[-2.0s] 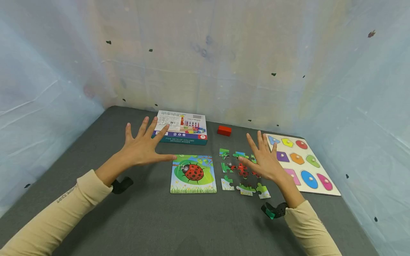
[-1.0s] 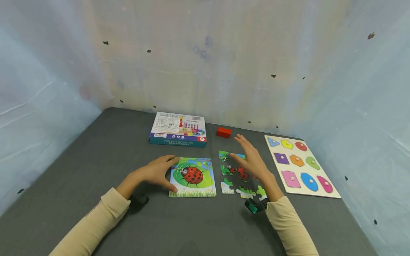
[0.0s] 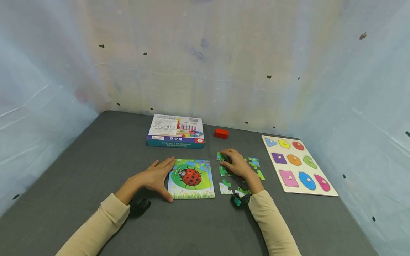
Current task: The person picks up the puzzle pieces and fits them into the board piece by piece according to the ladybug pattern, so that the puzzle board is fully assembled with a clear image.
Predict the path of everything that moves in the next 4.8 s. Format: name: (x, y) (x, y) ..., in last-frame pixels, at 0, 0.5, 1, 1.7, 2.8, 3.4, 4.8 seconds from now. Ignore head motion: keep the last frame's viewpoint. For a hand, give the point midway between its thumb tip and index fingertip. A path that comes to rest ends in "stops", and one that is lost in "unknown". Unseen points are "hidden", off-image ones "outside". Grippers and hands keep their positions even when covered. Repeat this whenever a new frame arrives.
green leaf corner puzzle piece: (221, 156) (202, 156) (179, 164) stops
right hand: (218, 158) (198, 159) (179, 167) (175, 170) (178, 169) (178, 169) (237, 159)

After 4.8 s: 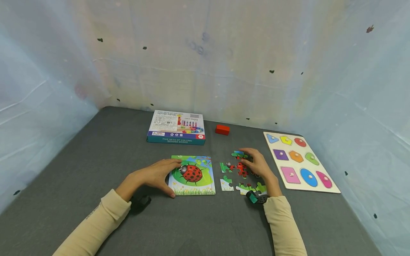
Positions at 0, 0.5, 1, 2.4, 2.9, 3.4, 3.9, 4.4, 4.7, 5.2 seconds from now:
blue and green edge puzzle piece: (239, 154) (239, 154) (235, 153) (194, 160) (192, 160) stops
right hand: (238, 155) (239, 156) (235, 155) (191, 164) (189, 166) (189, 166) (189, 166) (190, 170) stops

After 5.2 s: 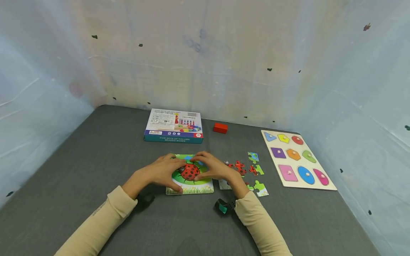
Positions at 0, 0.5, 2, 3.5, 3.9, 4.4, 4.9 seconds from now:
blue leafy corner puzzle piece: (253, 156) (253, 156) (253, 156) (230, 149) (210, 156) (201, 161) (202, 162)
right hand: (190, 171) (192, 169) (252, 154) (227, 151) (207, 159) (198, 166) (197, 165)

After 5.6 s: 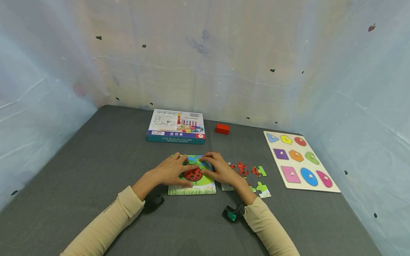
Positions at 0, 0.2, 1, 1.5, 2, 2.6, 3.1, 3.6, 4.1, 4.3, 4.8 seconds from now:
ladybug head puzzle piece: (227, 167) (227, 167) (227, 167) (227, 167) (227, 167) (227, 167) (226, 167) (223, 165) (206, 164) (196, 166) (180, 169)
left hand: (193, 178) (193, 178) (184, 181) (181, 178) (177, 176) (177, 176) (176, 176) (175, 175) (176, 172) stops
right hand: (198, 167) (197, 170) (200, 180) unknown

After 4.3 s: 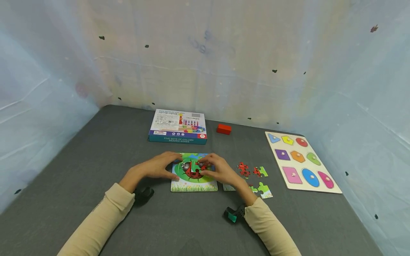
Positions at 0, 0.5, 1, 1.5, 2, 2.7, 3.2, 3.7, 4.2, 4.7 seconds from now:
ladybug head puzzle piece: (197, 166) (182, 169) stops
right hand: (197, 169) (184, 173) stops

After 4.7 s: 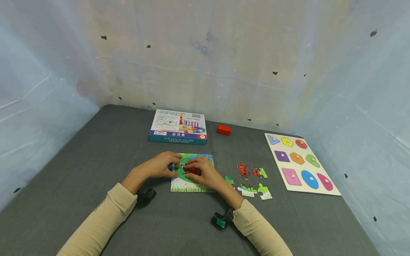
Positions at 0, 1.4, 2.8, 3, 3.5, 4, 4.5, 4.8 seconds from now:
left hand: (174, 175) (180, 177) (180, 181) stops
right hand: (182, 173) (182, 177) (243, 168) (244, 169) stops

